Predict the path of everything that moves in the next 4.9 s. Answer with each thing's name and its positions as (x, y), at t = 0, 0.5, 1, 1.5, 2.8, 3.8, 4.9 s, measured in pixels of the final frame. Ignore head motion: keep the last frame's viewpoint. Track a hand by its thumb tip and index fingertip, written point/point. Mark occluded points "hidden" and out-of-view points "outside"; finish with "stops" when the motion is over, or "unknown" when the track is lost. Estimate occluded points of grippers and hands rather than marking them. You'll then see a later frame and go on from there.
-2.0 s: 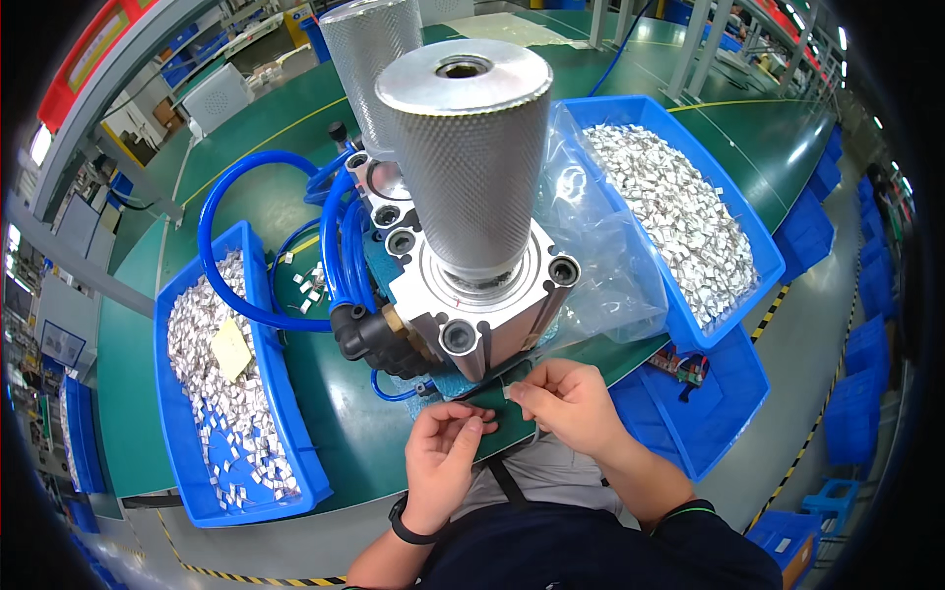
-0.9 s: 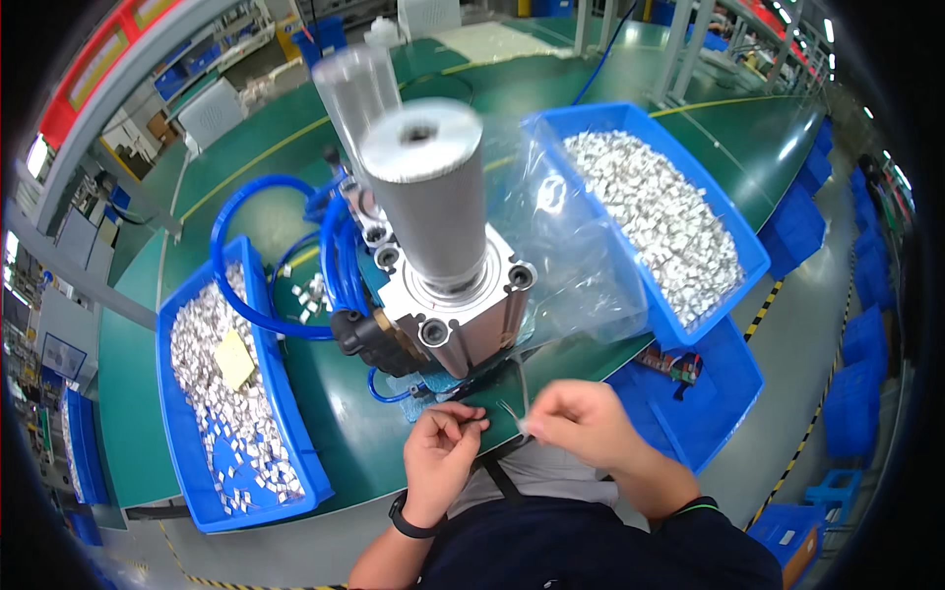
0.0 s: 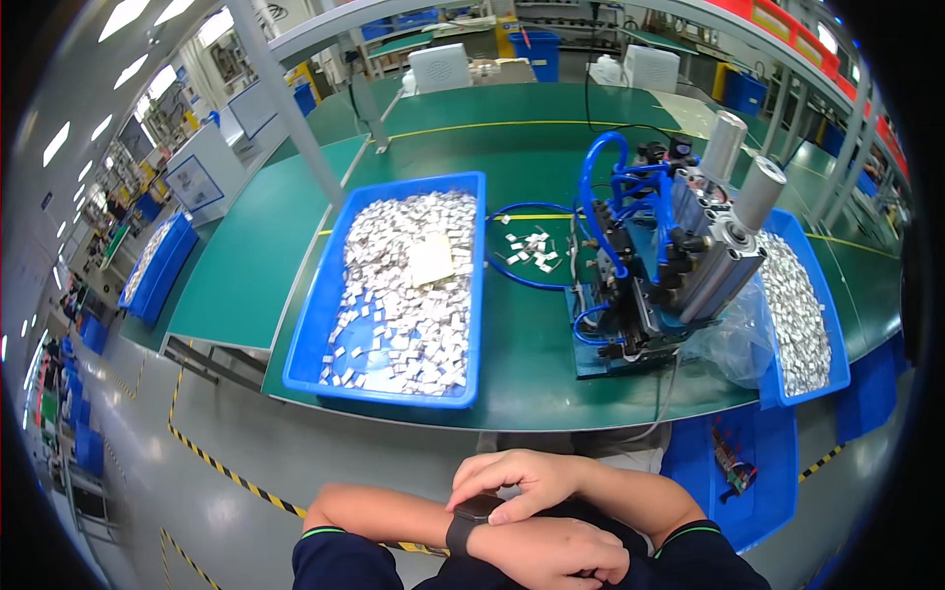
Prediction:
handful of small white components: hidden hidden hidden hidden (339, 257) (330, 283) (621, 418)
left hand: (603, 588)/(612, 583) (520, 481)/(517, 476) (539, 497)/(548, 484) (399, 260)/(391, 222) (337, 236)/(342, 229) (314, 251)/(326, 256) (630, 383)/(646, 396)
right hand: (494, 522)/(452, 504) (456, 511)/(446, 457) (481, 484)/(474, 434) (529, 386)/(528, 370) unknown

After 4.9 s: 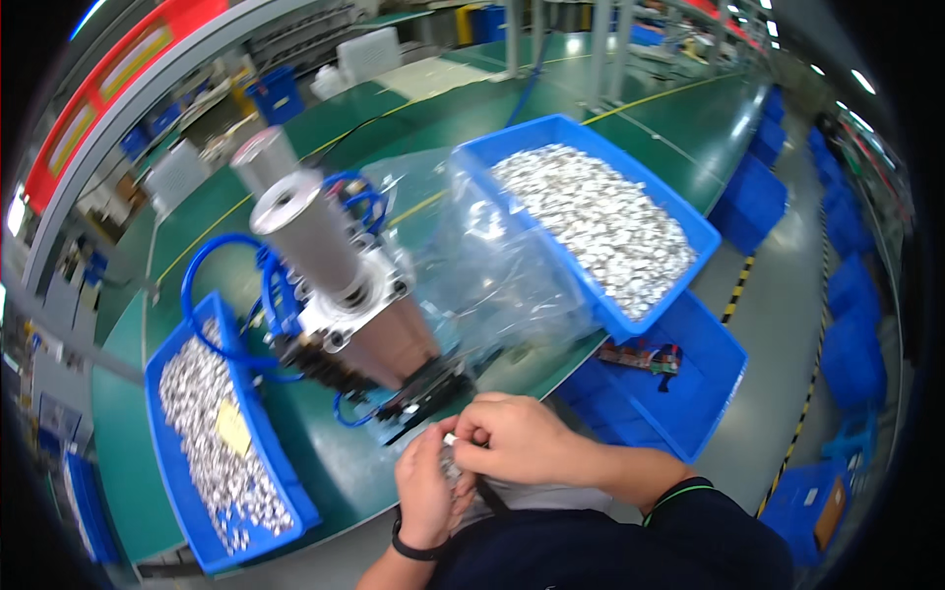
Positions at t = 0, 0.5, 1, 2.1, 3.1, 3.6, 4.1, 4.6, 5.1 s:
handful of small white components: (449, 465) (453, 473) hidden (439, 462) (436, 461) (446, 459) (437, 451) (434, 447) (430, 458)
small white component with wire leads: (449, 440) (459, 429) (476, 436) (456, 406) (460, 419) (518, 417) hidden hidden hidden
left hand: (434, 430)/(465, 426) (445, 438)/(461, 437) (462, 430)/(476, 441) (430, 423)/(446, 417) (428, 427)/(436, 412) (460, 438)/(468, 418) (450, 426)/(462, 419) (454, 430)/(463, 420) (439, 430)/(454, 425)
right hand: (464, 446)/(473, 439) (467, 443)/(460, 438) (484, 440)/(478, 441) (458, 401)/(473, 410) (460, 411)/(473, 418) (527, 412)/(539, 413) (477, 426)/(476, 425) (477, 424)/(467, 424) (464, 421)/(465, 425)

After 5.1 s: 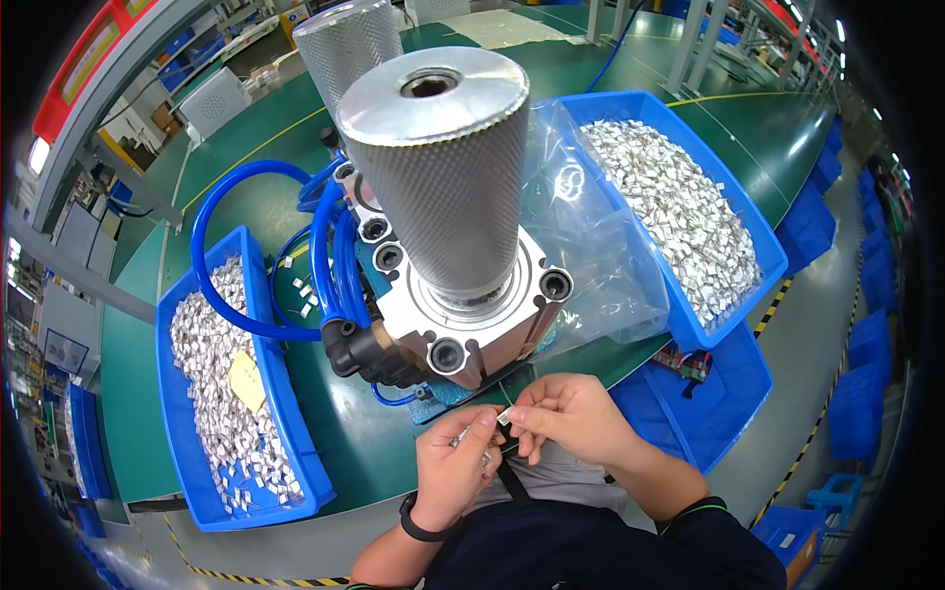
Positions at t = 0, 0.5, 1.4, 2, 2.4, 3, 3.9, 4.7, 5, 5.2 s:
handful of small white components: (470, 445) (470, 445) (468, 443) (479, 444) (459, 478) (384, 524) (461, 450) (464, 451) (475, 453) (475, 452)
small white component with wire leads: (505, 416) (498, 394) (504, 420) (517, 421) (501, 462) (375, 438) hidden hidden hidden hidden
small white component with wire leads: hidden hidden hidden hidden hidden hidden hidden (526, 409) (513, 400) (503, 392)
left hand: (485, 416)/(499, 412) (482, 413)/(496, 414) (480, 413)/(492, 408) (510, 431)/(513, 430) (493, 474)/(497, 470) (390, 502)/(403, 491) (453, 414)/(490, 406) (457, 412)/(479, 420) (474, 418)/(490, 416) (473, 417)/(488, 417)
right hand: (516, 412)/(513, 413) (504, 390)/(512, 396) (510, 413)/(515, 417) (527, 420)/(519, 403) (513, 452)/(513, 445) (385, 464)/(389, 461) (487, 438)/(488, 429) (540, 414)/(527, 398) (528, 411)/(522, 397) (517, 405)/(515, 392)

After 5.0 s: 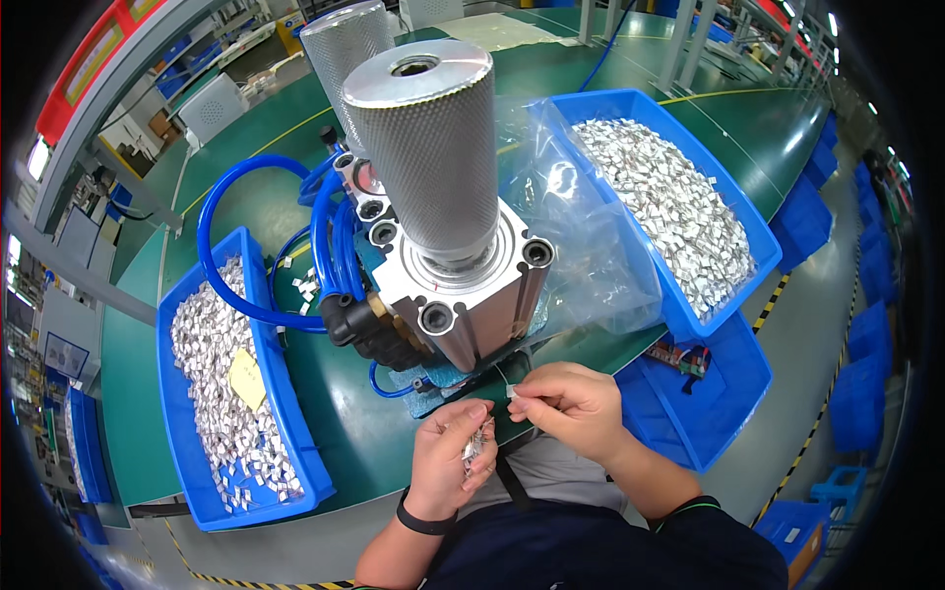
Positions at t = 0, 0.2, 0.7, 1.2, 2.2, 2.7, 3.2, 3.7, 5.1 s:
small white component with wire leads: (511, 391) (501, 384) (498, 379) (506, 400) (538, 380) (533, 392) (534, 388) (512, 393) hidden
left hand: (473, 410)/(488, 409) (472, 409)/(487, 409) (473, 408)/(486, 410) (471, 411)/(487, 406) (487, 406)/(490, 399) (500, 410)/(505, 401) (494, 410)/(496, 400) (489, 411)/(492, 407) (483, 413)/(489, 404)
right hand: (525, 402)/(520, 388) (515, 396)/(512, 383) (510, 389)/(509, 375) (520, 408)/(514, 397) (551, 384)/(539, 382) (539, 391)/(524, 384) (538, 399)/(531, 383) (523, 394)/(518, 391) unknown

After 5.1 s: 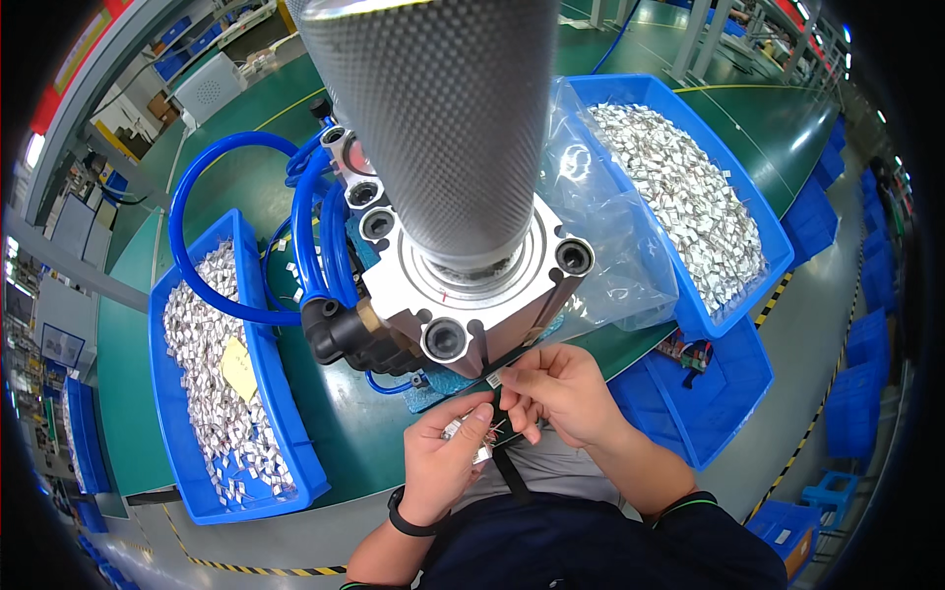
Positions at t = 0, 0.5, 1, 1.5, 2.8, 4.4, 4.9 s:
handful of small white components: (468, 438) (464, 438) (476, 430) (489, 431) (486, 432) (457, 434) (458, 436)
small white component with wire leads: hidden (500, 388) (508, 420) hidden hidden hidden hidden
small white component with wire leads: hidden hidden hidden hidden (520, 426) (497, 379) (503, 389)
left hand: (485, 410)/(491, 400) (480, 410)/(487, 400) (497, 406)/(501, 398) (487, 393)/(504, 390) (506, 408)/(515, 400) (463, 403)/(473, 399) (463, 404)/(473, 398)

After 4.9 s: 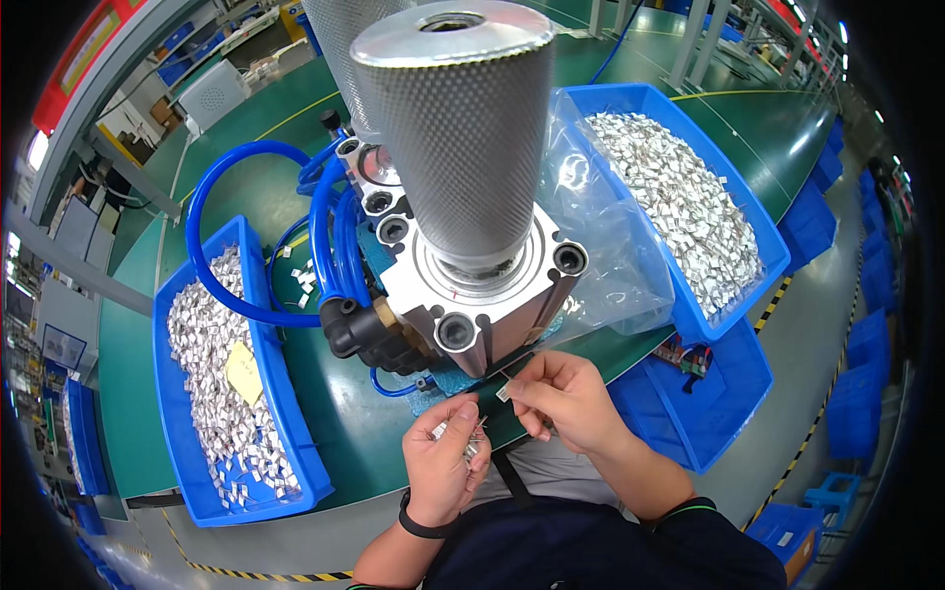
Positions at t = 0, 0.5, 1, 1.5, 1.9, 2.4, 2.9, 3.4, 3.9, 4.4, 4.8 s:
handful of small white components: (461, 438) (457, 438) (478, 432) (479, 443) (484, 438) (480, 434) (473, 433) (470, 435) (479, 437) (498, 445) (489, 440)
small white component with wire leads: (505, 392) (593, 402) hidden hidden hidden hidden hidden hidden hidden hidden hidden
small white component with wire leads: hidden hidden hidden (511, 413) (506, 391) (508, 391) (505, 391) (500, 387) (512, 400) hidden hidden
left hand: (465, 407)/(476, 401) (464, 408)/(473, 402) (483, 397)/(497, 392) (489, 411)/(507, 411) (491, 402)/(507, 406) (497, 400)/(503, 411) (490, 399)/(497, 407) (485, 408)/(492, 404) (478, 419)/(495, 397) (510, 432)/(524, 406) (509, 425)/(520, 407)
right hand: (515, 385)/(518, 390) (605, 374)/(607, 372) (506, 430)/(506, 411) (516, 388)/(514, 388) (511, 403)/(514, 402) (516, 394)/(518, 396) (514, 385)/(517, 392) (511, 381)/(516, 390) (521, 395)/(528, 402) (554, 418)/(557, 396) (522, 408)/(525, 400)

